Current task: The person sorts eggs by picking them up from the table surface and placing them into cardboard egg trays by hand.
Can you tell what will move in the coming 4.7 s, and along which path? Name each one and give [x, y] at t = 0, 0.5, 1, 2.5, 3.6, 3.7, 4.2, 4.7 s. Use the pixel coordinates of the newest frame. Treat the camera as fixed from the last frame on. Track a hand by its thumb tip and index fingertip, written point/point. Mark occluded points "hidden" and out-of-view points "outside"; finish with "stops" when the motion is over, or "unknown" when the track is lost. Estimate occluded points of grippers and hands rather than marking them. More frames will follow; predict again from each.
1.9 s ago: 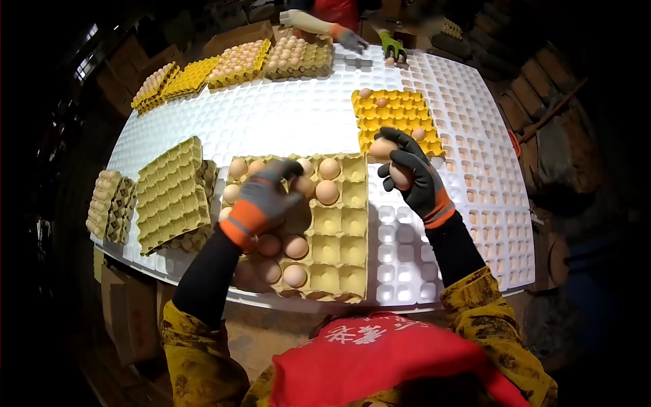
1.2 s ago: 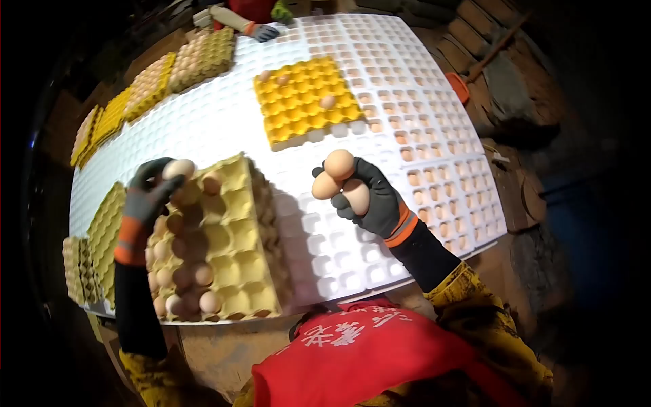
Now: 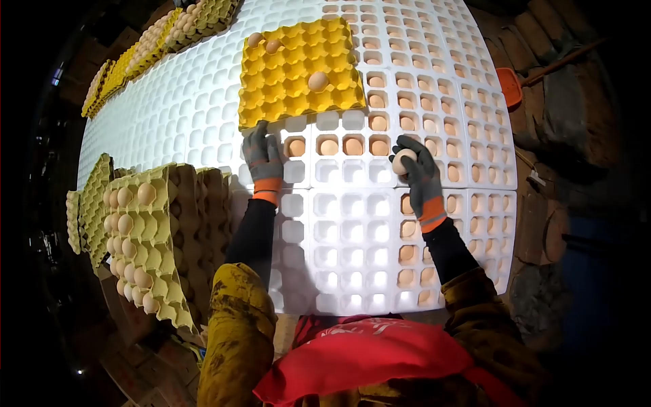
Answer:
handful of brown eggs: hidden [117, 319] [132, 314] [312, 240] [352, 172] stops
handful of brown eggs: hidden [107, 322] [128, 313] [92, 250] [251, 168] [248, 158] [270, 174] [270, 174]
handful of brown eggs: hidden hidden hidden hidden hidden hidden [86, 225] [100, 216]
handful of brown eggs: hidden hidden hidden hidden hidden hidden [87, 253] [103, 235]
left hand: [270, 139]/[265, 122] [173, 336]/[151, 319] [138, 311]/[126, 298] [89, 267]/[87, 240] [245, 166]/[239, 151] [252, 154]/[237, 144] [242, 310]/[219, 281] [124, 244]/[111, 238]
right hand: [404, 157]/[401, 141] [238, 218]/[219, 197] [135, 321]/[132, 301] [311, 244]/[290, 225] [344, 127]/[341, 114] [347, 134]/[341, 124] [250, 155]/[245, 132] [108, 215]/[105, 190]

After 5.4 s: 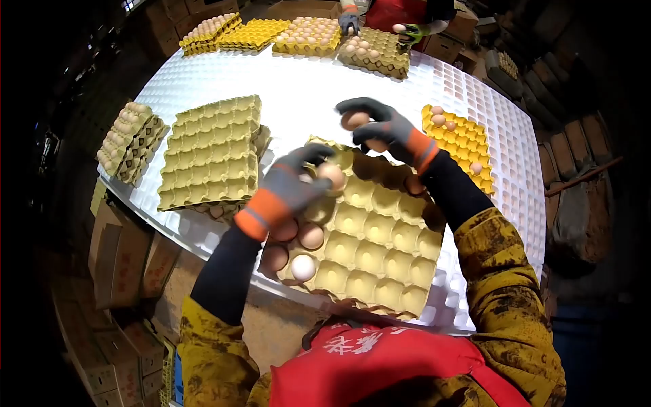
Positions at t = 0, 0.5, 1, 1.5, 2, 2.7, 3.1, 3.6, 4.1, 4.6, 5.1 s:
handful of brown eggs: [362, 127] [436, 143] [491, 256] [476, 249] stops
handful of brown eggs: [325, 177] [302, 186] [496, 284] [438, 231] [442, 239] stops
handful of brown eggs: hidden hidden hidden hidden hidden [330, 253] [348, 202] [318, 185] [502, 225] [483, 270] [504, 274]
handful of pale and brown eggs: hidden hidden hidden hidden hidden [348, 310] [234, 329] [242, 296] [466, 356] [513, 275] [519, 271]
left hand: [318, 174]/[328, 151] [317, 184]/[291, 176] [492, 301]/[502, 275] [441, 237]/[442, 225] [431, 230]/[431, 212] [319, 280]/[303, 260] [244, 277]/[243, 261] [249, 257]/[254, 245] [396, 371]/[415, 338] [472, 275]/[473, 262] [467, 262]/[474, 249]
right hand: [355, 135]/[337, 108] [429, 158]/[430, 125] [490, 263]/[496, 250] [480, 257]/[478, 244] [493, 252]/[497, 241] [355, 259]/[332, 244] [345, 193]/[330, 177] [310, 207]/[287, 168] [493, 231]/[491, 193] [477, 275]/[484, 262] [503, 270]/[501, 259]

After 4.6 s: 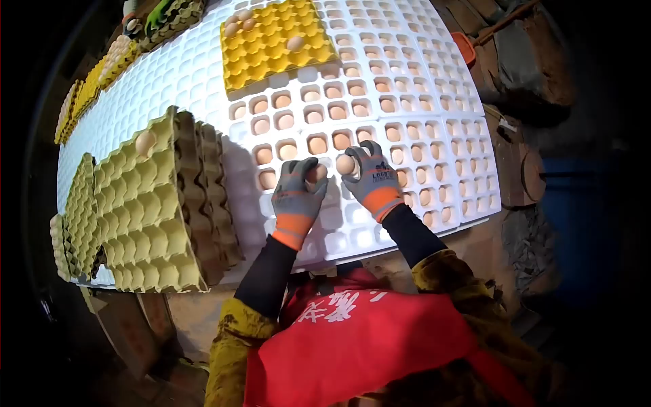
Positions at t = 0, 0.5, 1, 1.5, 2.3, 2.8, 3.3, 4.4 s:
olive cardboard egg tray: [142, 209] [142, 209] [142, 209] [162, 207] [180, 196] [164, 200] [160, 202] [66, 220]
brown egg: [144, 142] [144, 142] [144, 142] [144, 142] [277, 155] [407, 201] [386, 182] [298, 57]
handful of brown eggs: [348, 164] [386, 157] [364, 160] hidden hidden hidden hidden hidden
handful of pale and brown eggs: [315, 174] [331, 161] [331, 161] hidden hidden hidden hidden hidden
left hand: [325, 181]/[315, 164] [312, 166]/[308, 145] [354, 184]/[355, 167] [115, 268]/[108, 262] [115, 253]/[116, 239] [115, 255]/[112, 241] [112, 257]/[107, 242] [68, 290]/[65, 283]
right hand: [348, 174]/[350, 151] [382, 151]/[378, 136] [378, 187]/[370, 165] [210, 259]/[188, 213] [276, 174]/[283, 143] [424, 202]/[398, 198] [381, 191]/[398, 168] [318, 63]/[322, 53]

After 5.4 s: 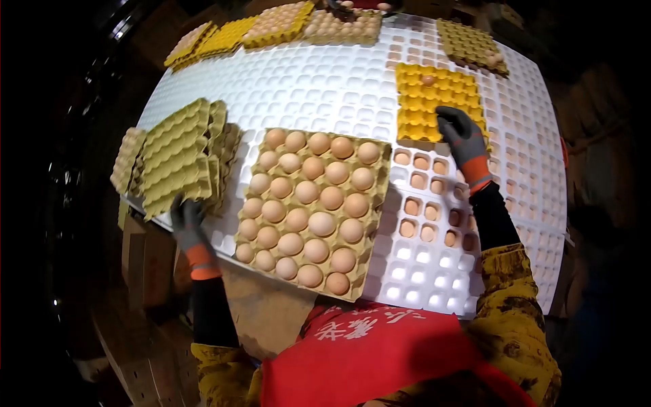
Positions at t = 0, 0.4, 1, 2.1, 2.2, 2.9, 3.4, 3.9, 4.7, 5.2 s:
brown egg: [475, 143] [474, 142] [474, 142] [383, 305] [340, 331] hidden hidden hidden hidden hidden
small pale egg: [290, 163] [373, 162] [491, 170] [394, 321] [352, 344] hidden hidden hidden hidden hidden
handful of brown eggs: [338, 280] [338, 280] [338, 280] [338, 280] [338, 280] hidden hidden hidden [377, 280] [388, 270]
handful of pale and brown eggs: hidden hidden hidden hidden hidden hidden hidden hidden [268, 248] [270, 228]
left hand: [186, 202]/[185, 193] [235, 192]/[233, 174] [233, 222]/[225, 205] [204, 254]/[200, 239] [210, 284]/[206, 272] [290, 364]/[291, 361] [301, 355]/[303, 353] [243, 316]/[239, 307] [259, 249]/[269, 238] [268, 230]/[287, 208]
right hand: [439, 122]/[438, 111] [286, 166]/[288, 153] [488, 151]/[490, 144] [389, 315]/[376, 293] [344, 344]/[334, 323] [322, 264]/[325, 264] [325, 233]/[326, 228] [292, 341]/[287, 328] [388, 284]/[380, 262] [374, 273]/[390, 236]

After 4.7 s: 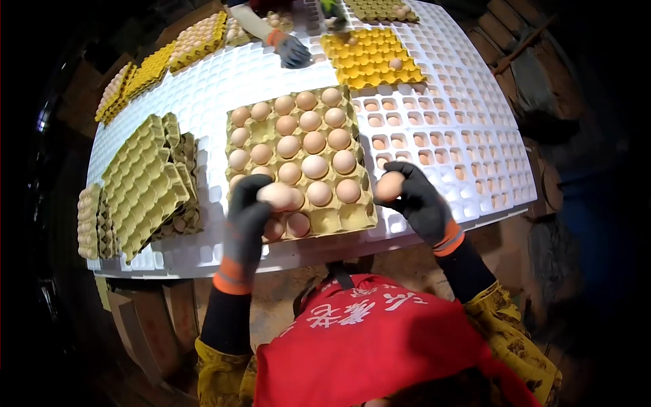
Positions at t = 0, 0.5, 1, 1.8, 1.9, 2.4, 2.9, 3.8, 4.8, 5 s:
handful of brown eggs: [390, 186] [400, 171] [390, 164] [442, 178] [449, 181] [444, 186] stops
handful of pale and brown eggs: [277, 196] [274, 171] [309, 164] [432, 171] [421, 173] [412, 177] stops
handful of brown eggs: hidden hidden hidden hidden hidden hidden [343, 131] [362, 95] [481, 213] [492, 216]
handful of brown eggs: hidden hidden hidden hidden hidden hidden [287, 234] [244, 196] [417, 224] [416, 220]
left hand: [269, 198]/[274, 186] [275, 169]/[284, 147] [311, 168]/[310, 139] [437, 179]/[432, 163] [427, 182]/[423, 165] [422, 199]/[424, 180] [306, 247]/[310, 209] [237, 168]/[246, 143] [448, 222]/[445, 203] [446, 200]/[452, 184]
right hand: [403, 177]/[386, 167] [390, 166]/[385, 138] [403, 164]/[390, 141] [454, 176]/[455, 162] [461, 181]/[457, 170] [465, 193]/[461, 182] [352, 147]/[342, 122] [347, 108]/[340, 84] [472, 214]/[474, 199] [492, 202]/[483, 195]

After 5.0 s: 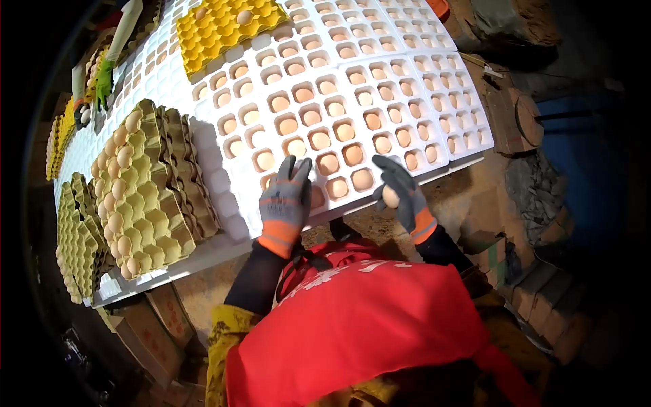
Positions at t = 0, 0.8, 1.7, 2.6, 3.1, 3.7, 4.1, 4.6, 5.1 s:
stack of cardboard egg trays: [140, 191] [140, 191] [140, 191] [140, 191] [140, 191] [140, 191] [140, 191] [140, 191] [160, 190]
handful of brown eggs: hidden [97, 211] [96, 212] [138, 184] [240, 193] [240, 199] hidden hidden hidden
handful of brown eggs: hidden [112, 276] [108, 253] [109, 279] [233, 243] [250, 222] hidden hidden hidden
left hand: [304, 185]/[308, 161] [219, 269]/[205, 251] [124, 265]/[118, 243] [119, 288]/[104, 273] [240, 254]/[223, 243] [239, 209]/[223, 194] [235, 175]/[217, 155] [109, 258]/[91, 237] [103, 220]/[110, 208]
right hand: [385, 175]/[376, 161] [258, 170]/[240, 147] [106, 208]/[100, 213] [132, 181]/[143, 163] [247, 210]/[239, 191] [231, 189]/[212, 176] [247, 173]/[236, 157] [199, 160]/[203, 141] [201, 152]/[206, 145]

